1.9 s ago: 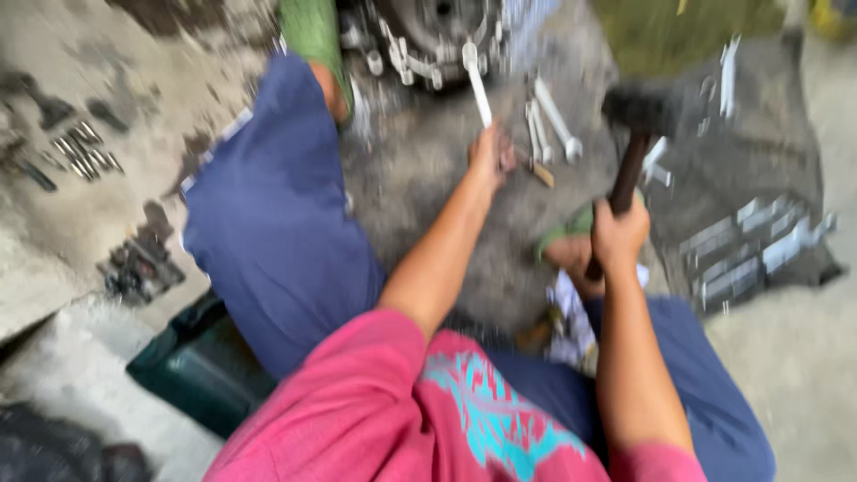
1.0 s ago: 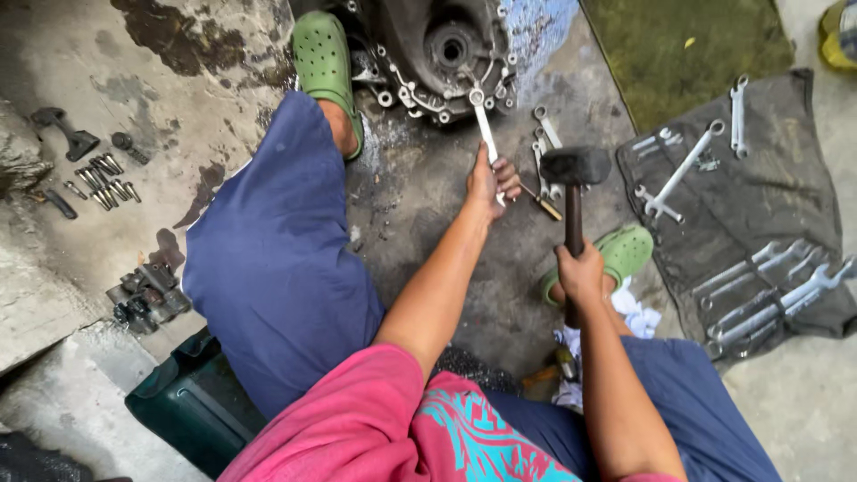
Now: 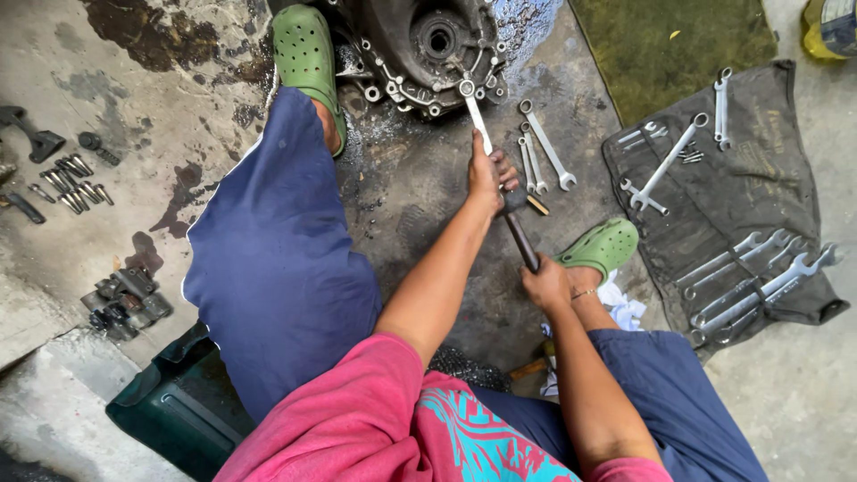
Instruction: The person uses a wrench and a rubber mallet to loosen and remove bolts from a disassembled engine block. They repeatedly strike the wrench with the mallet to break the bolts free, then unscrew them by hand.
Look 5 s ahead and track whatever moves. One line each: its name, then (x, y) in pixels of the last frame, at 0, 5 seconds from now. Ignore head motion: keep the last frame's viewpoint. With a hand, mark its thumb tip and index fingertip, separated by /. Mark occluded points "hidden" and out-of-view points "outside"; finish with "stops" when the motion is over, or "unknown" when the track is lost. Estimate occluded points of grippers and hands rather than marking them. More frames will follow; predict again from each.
right hand: (520, 263)/(531, 252) (484, 145)/(486, 161)

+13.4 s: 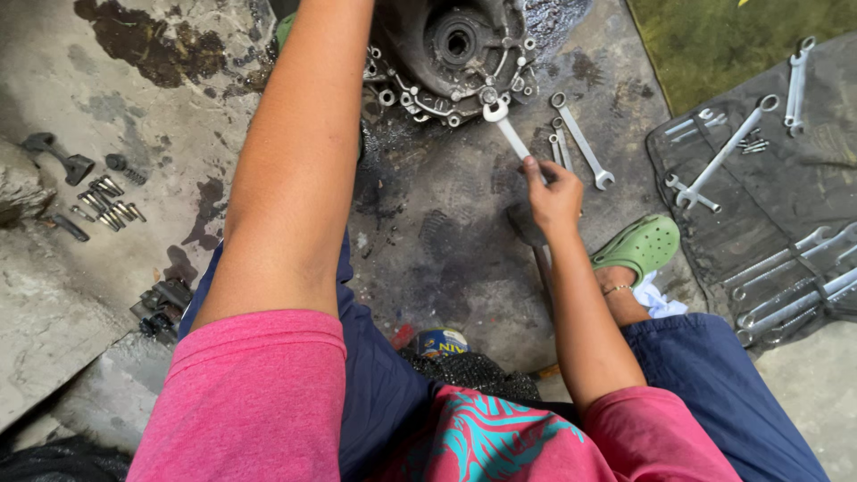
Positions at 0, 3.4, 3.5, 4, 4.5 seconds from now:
large silver combination wrench: (520, 147) (534, 96) (530, 95) (532, 88) (528, 80)
right hand: (527, 158)/(528, 166) (536, 102)/(571, 92) (535, 104)/(567, 94) (528, 93)/(569, 83) (522, 86)/(561, 70)

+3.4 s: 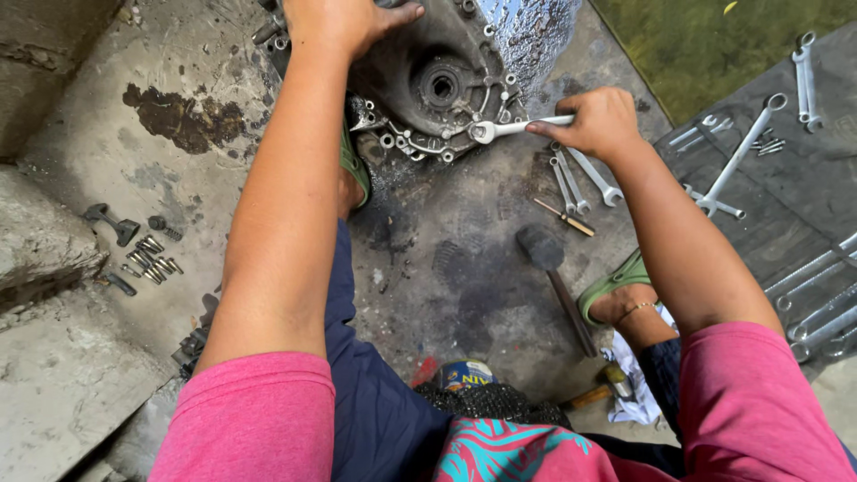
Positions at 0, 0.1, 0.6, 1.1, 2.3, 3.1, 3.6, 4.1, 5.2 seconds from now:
large silver combination wrench: (532, 125) (528, 124) (528, 118) (523, 111) (544, 93) (544, 93) (523, 111) (540, 114) (565, 101)
black rubber mallet: (558, 283) (558, 283) (558, 283) (558, 283) (560, 275) (675, 201) (579, 169) (574, 108) (540, 144)
right hand: (528, 132)/(562, 118) (527, 134)/(559, 121) (518, 125)/(559, 110) (511, 120)/(549, 100) (541, 273)/(573, 252) (643, 204)/(644, 213) (569, 182)/(581, 165) (555, 127)/(569, 104) (546, 159)/(556, 137)

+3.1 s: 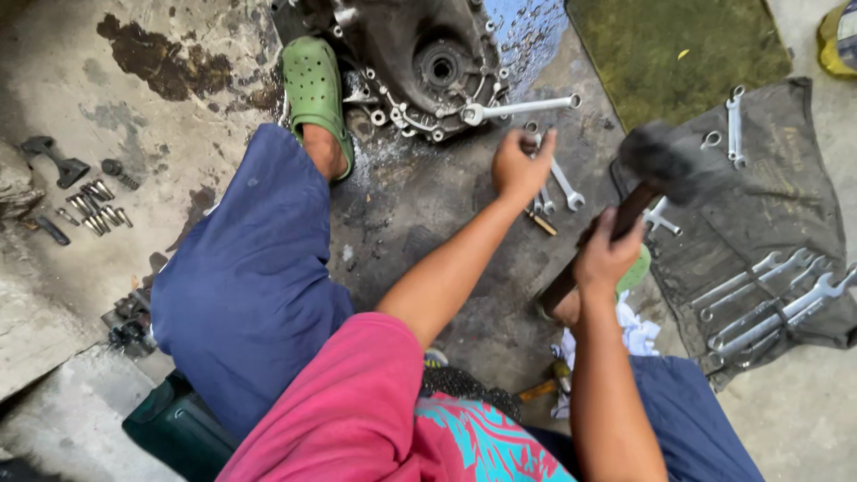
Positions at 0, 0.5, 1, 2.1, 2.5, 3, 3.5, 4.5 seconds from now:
large silver combination wrench: (522, 107) (505, 121) (521, 125) (545, 116) (530, 117) (520, 117) (520, 114) (526, 87)
black rubber mallet: (632, 208) (553, 159) (555, 101) (522, 140) (604, 147) (646, 163) (630, 175) hidden
left hand: (548, 118)/(538, 123) (531, 96)/(544, 104) (532, 98)/(548, 108) (534, 92)/(570, 101) (529, 96)/(540, 112) (523, 94)/(540, 104) (522, 88)/(538, 101) (445, 22)/(431, 10)
right hand: (604, 210)/(604, 220) (547, 177)/(559, 164) (541, 126)/(555, 108) (526, 159)/(537, 142) (588, 156)/(593, 158) (633, 155)/(630, 169) (612, 161)/(611, 175) (640, 379)/(657, 389)

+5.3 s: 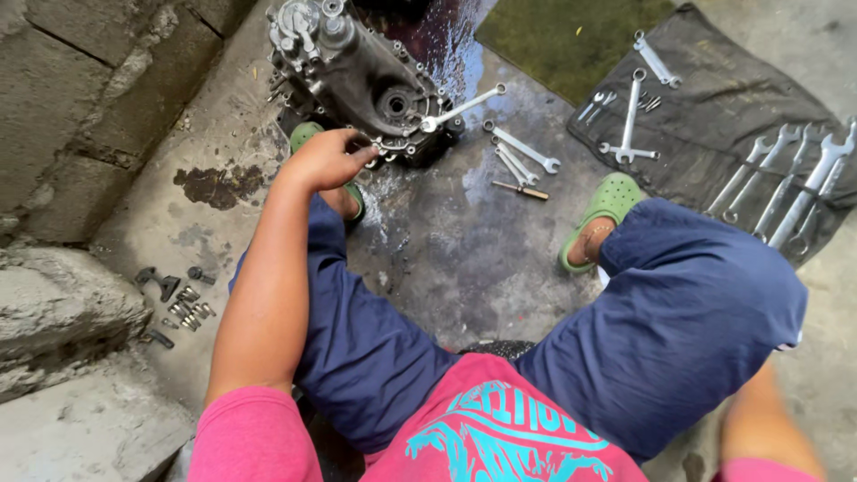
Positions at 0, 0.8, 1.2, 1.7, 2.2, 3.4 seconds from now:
left hand: (375, 154)/(362, 139) (426, 164)/(410, 145) (437, 164)/(421, 148) (403, 146)/(385, 130) (413, 153)/(397, 133) (418, 149)/(404, 132)
right hand: (682, 306)/(703, 316) (554, 171)/(552, 151) (520, 138)/(521, 118) (521, 140)/(523, 118) (534, 150)/(536, 126) (545, 150)/(544, 127)

